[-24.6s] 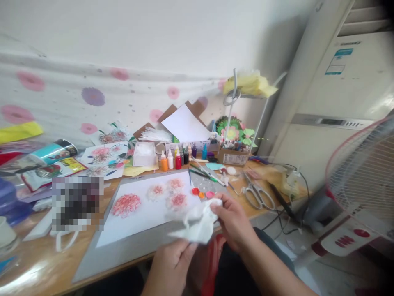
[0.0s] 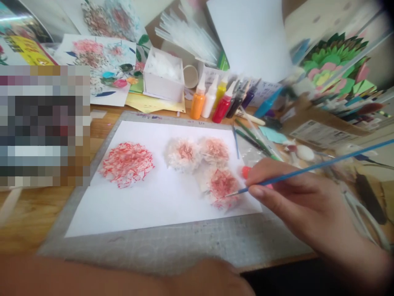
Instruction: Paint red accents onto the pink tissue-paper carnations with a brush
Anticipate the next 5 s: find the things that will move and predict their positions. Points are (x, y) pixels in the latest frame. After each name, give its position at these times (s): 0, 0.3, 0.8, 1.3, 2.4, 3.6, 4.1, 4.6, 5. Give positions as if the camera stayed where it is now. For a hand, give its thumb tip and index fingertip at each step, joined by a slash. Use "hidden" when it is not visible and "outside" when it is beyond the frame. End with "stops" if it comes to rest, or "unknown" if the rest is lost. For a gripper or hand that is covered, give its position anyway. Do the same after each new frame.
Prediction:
thin blue paintbrush: (311, 168) (296, 164) (297, 163) (294, 163) (302, 165) (317, 161) (339, 167) (345, 173) (311, 170)
right hand: (248, 188)/(246, 188) (239, 189)/(238, 189) (244, 184)/(244, 189) (243, 185)/(243, 188) (246, 188)/(247, 190) (266, 181)/(268, 182) (299, 177)/(300, 179) (275, 192)/(276, 191) (252, 192)/(251, 191)

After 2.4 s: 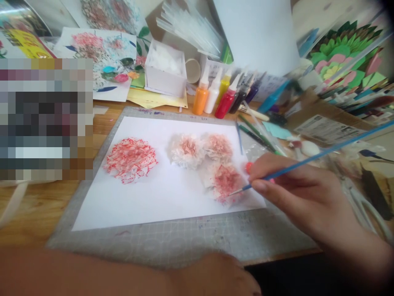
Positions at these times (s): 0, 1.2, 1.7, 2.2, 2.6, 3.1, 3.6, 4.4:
thin blue paintbrush: (312, 159) (327, 155) (348, 162) (359, 167) (321, 164) (324, 161) (323, 156) (323, 171)
right hand: (252, 183)/(253, 185) (272, 176)/(275, 177) (305, 172)/(306, 175) (282, 186)/(283, 185) (257, 187)/(257, 186) (257, 185)/(259, 186) (261, 184)/(262, 183) (260, 191)/(262, 193)

